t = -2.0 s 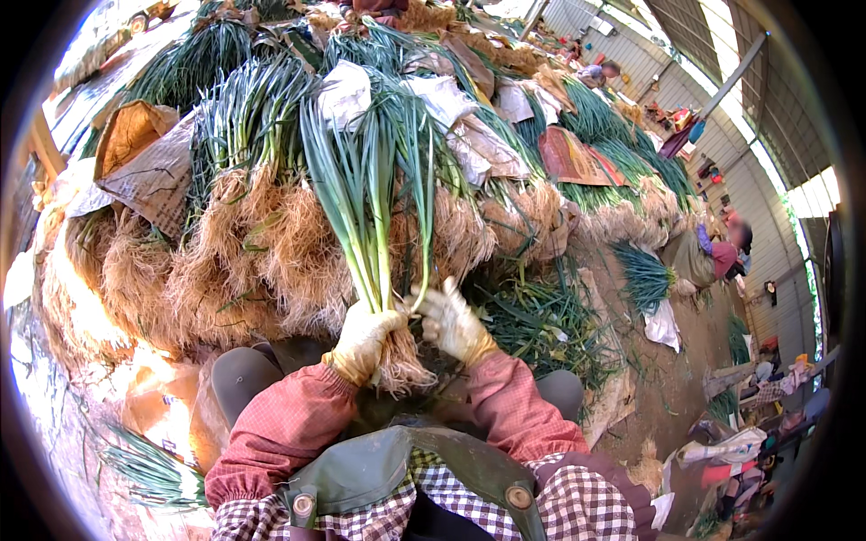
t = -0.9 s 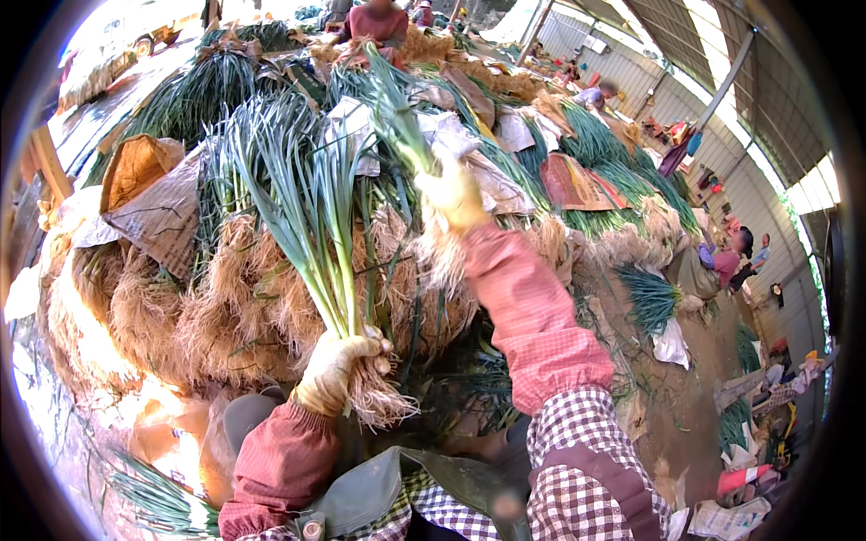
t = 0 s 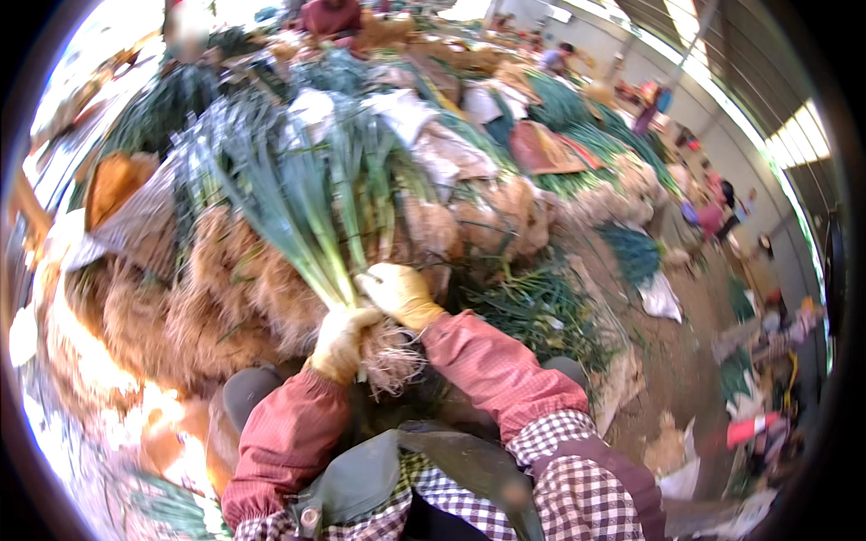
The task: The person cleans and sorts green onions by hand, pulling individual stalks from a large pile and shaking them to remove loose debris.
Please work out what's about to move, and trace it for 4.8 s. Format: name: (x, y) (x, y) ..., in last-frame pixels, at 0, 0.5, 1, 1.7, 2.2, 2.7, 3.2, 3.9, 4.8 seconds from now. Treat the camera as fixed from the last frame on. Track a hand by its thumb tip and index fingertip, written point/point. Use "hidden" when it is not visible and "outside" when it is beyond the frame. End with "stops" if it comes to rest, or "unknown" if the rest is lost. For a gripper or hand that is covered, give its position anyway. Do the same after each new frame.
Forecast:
bunch of cleaned green onions: (311, 243) (281, 228) (279, 255) (286, 255) (295, 248) (286, 239) (297, 248) (303, 249) (272, 246)
left hand: (365, 321)/(362, 328) (335, 300)/(334, 293) (347, 313)/(349, 306) (353, 319)/(351, 307) (343, 296)/(354, 296) (349, 306)/(348, 301) (362, 311)/(360, 301) (361, 325)/(362, 311) (337, 314)/(334, 296)
right hand: (349, 278)/(359, 279) (485, 240)/(500, 240) (389, 194)/(404, 182) (369, 314)/(370, 312) (359, 306)/(357, 297) (350, 235)/(364, 234) (355, 284)/(354, 289) (402, 149)/(405, 152) (462, 333)/(469, 331)

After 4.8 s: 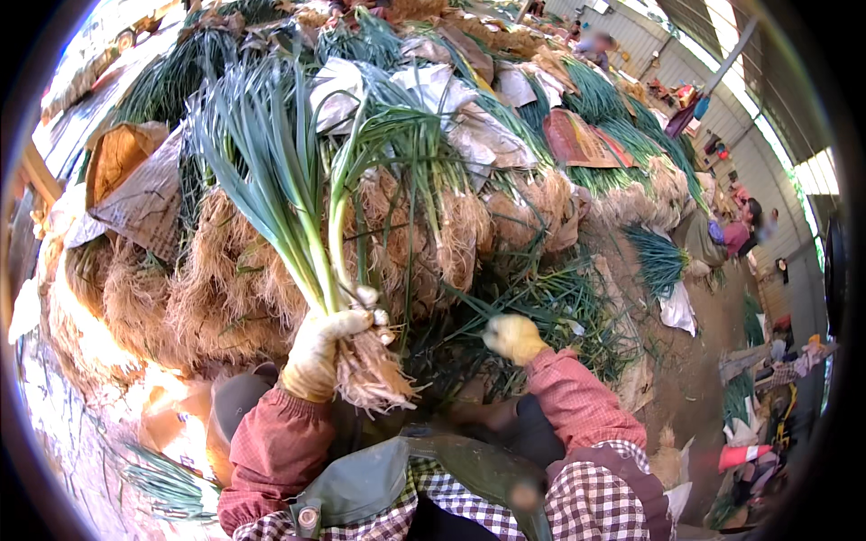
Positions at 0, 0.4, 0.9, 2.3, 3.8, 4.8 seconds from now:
bunch of cleaned green onions: (295, 233) (317, 244) (324, 245) (313, 253) (322, 242) (262, 226)
left hand: (364, 317)/(362, 294) (380, 316)/(380, 304) (385, 324)/(387, 308) (384, 327)/(382, 319) (388, 326)/(394, 310) (330, 309)/(335, 286)
right hand: (488, 335)/(495, 334) (399, 323)/(400, 315) (417, 227)/(415, 228) (389, 326)/(386, 325) (399, 263)/(381, 271) (436, 299)/(436, 292)

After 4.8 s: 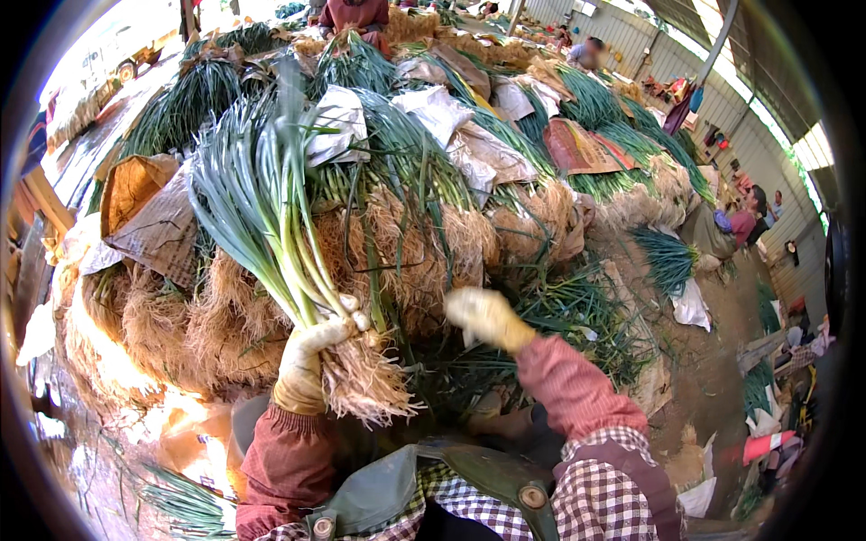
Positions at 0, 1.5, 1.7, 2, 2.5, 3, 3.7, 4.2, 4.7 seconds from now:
bunch of cleaned green onions: (284, 250) (341, 252) (323, 259) (333, 262) (362, 248) (330, 251) (342, 258) stops
left hand: (351, 325)/(355, 305) (386, 336)/(392, 334) (389, 345)/(399, 343) (389, 336)/(392, 340) (416, 318)/(419, 321) (395, 312)/(397, 302) (399, 323)/(393, 307) (411, 320)/(407, 304) (405, 329)/(411, 314)
right hand: (453, 314)/(453, 308) (403, 299)/(408, 304) (407, 271)/(415, 277) (391, 273)/(395, 253) (436, 230)/(449, 225) (419, 288)/(420, 300) (405, 289)/(412, 275) (396, 277)/(402, 273) (430, 273)/(428, 263)

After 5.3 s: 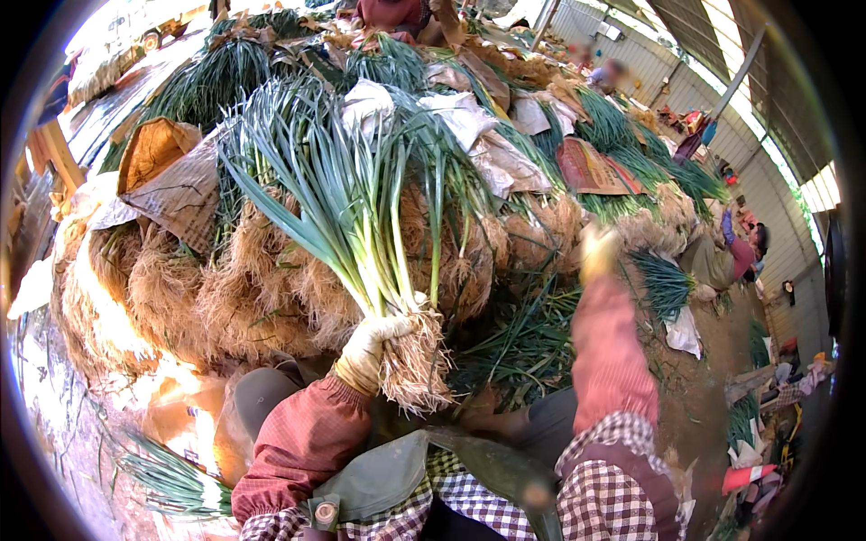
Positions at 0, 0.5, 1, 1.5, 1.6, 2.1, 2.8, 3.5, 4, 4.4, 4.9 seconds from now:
bunch of cleaned green onions: (363, 246) (357, 237) (366, 246) (379, 251) (398, 261) (425, 275) (408, 278) (509, 291) (536, 307) (610, 278) (601, 297)
left hand: (419, 324)/(429, 298) (406, 326)/(412, 311) (408, 319)/(418, 306) (420, 327)/(425, 301) (433, 343)/(438, 310) (445, 352)/(447, 334) (431, 354)/(429, 334) (493, 423)/(501, 376) (532, 362)/(536, 347) (550, 336)/(553, 354) (496, 350)/(494, 337)
right hand: (590, 220)/(589, 218) (419, 282)/(410, 282) (455, 235)/(466, 235) (440, 274)/(434, 271) (440, 267)/(421, 267) (442, 313)/(441, 326) (433, 309)/(442, 307) (540, 179)/(523, 179) (587, 296)/(527, 270) (631, 264)/(622, 245) (610, 279)/(607, 277)

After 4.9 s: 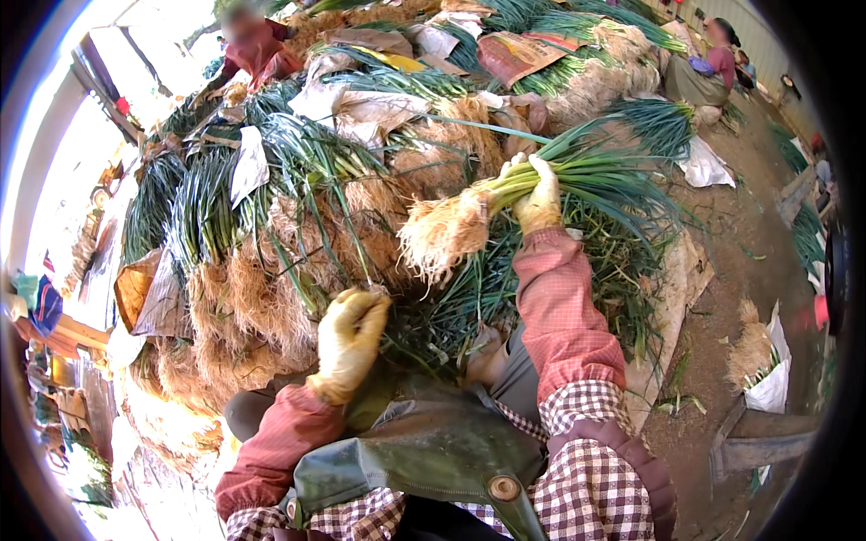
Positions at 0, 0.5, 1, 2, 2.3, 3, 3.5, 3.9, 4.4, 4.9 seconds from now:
bunch of cleaned green onions: (534, 180) (473, 222) (407, 246) (235, 278) (164, 280) (231, 259) (265, 253) (272, 256) (225, 308) (146, 501)
left hand: (384, 306)/(377, 294) (348, 259)/(362, 252) (346, 297)/(344, 276) (187, 319)/(197, 285) (176, 333)/(181, 306) (258, 295)/(259, 296) (270, 279)/(288, 291) (277, 290)/(293, 299) (230, 345)/(231, 336) (170, 504)/(168, 504)
right hand: (532, 154)/(528, 154) (437, 215)/(432, 211) (438, 211)/(428, 210) (407, 209)/(396, 211) (540, 183)/(539, 180) (301, 363)/(306, 374) (289, 291)/(284, 278) (401, 355)/(400, 353) (309, 278)/(311, 287) (412, 235)/(410, 247)

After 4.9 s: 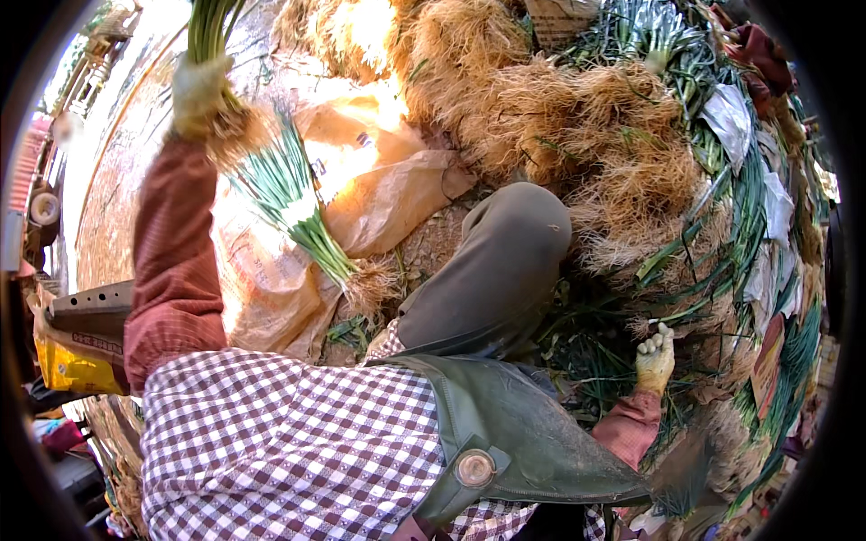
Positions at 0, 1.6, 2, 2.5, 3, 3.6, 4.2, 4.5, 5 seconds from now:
bunch of cleaned green onions: (210, 27) (318, 151) stops
clump of green onions with roots: hidden (742, 212) (742, 212) (742, 212) (747, 224) (753, 236) (788, 232) (794, 249) (794, 249)
few green onion stalks: hidden hidden hidden hidden hidden hidden hidden (745, 191) (707, 194)
left hand: (229, 60)/(226, 55) (669, 279)/(677, 268) (674, 94)/(665, 78) (601, 86)/(583, 57) (720, 159)/(726, 129) (752, 206)/(744, 199) (697, 220)/(697, 216) (678, 227)/(684, 224) (673, 231)/(670, 237)
right hand: (672, 330)/(661, 323) (659, 366)/(660, 353) (719, 228)/(718, 210) (722, 185)/(749, 195) (703, 224)/(727, 224) (741, 273)/(741, 271) (740, 254)/(751, 252) (724, 215)/(717, 224) (683, 230)/(677, 223)

